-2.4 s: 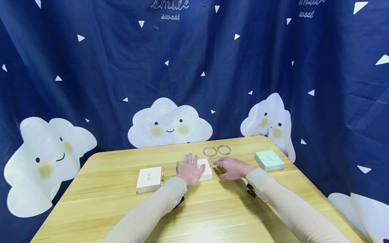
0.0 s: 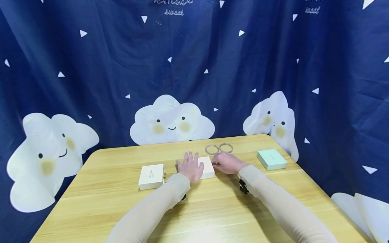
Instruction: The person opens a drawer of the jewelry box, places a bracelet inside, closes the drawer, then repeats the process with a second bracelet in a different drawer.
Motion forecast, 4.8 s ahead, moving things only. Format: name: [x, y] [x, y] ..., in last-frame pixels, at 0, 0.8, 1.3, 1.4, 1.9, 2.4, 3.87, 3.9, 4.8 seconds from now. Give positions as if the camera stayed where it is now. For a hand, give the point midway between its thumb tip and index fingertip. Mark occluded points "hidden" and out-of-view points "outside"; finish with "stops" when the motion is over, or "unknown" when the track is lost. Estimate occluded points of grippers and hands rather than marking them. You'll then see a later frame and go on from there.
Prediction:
right hand: [212, 168] [214, 167] [215, 167] [215, 167] [217, 166] [219, 166] [227, 165] [227, 165] [225, 160]

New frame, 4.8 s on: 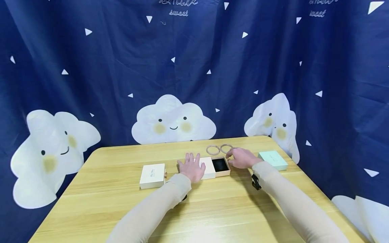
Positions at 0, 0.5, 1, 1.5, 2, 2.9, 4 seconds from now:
right hand: [227, 161] [220, 153] [214, 151] [211, 150] [210, 151] [210, 152] [207, 149]

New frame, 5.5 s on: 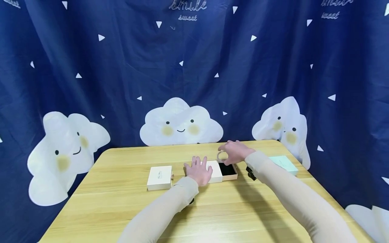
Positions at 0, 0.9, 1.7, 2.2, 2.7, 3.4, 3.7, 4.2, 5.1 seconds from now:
silver bangle bracelet: [224, 157] [227, 165] [225, 166] stops
right hand: [221, 158] [225, 165] [223, 168] [221, 167] [220, 168] [223, 168] [225, 166] [229, 167] [231, 168]

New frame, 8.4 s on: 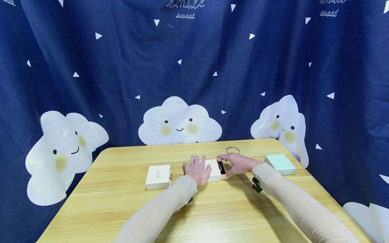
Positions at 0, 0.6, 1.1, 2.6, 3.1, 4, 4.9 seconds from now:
right hand: [220, 167] [219, 168] [217, 168] [216, 167] [216, 166] [214, 166] [212, 168]

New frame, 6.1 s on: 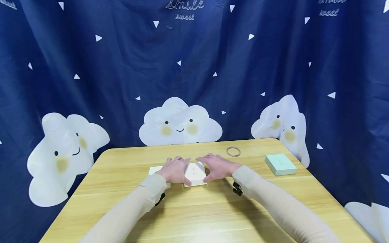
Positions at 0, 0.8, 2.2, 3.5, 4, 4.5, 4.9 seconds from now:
pale pink jewelry box with sliding drawer: [195, 173] [186, 175] [182, 175] stops
left hand: [190, 171] [181, 173] [177, 173] [183, 166] stops
right hand: [198, 171] [188, 173] [185, 174] [191, 172] [197, 172] [207, 173] [219, 170]

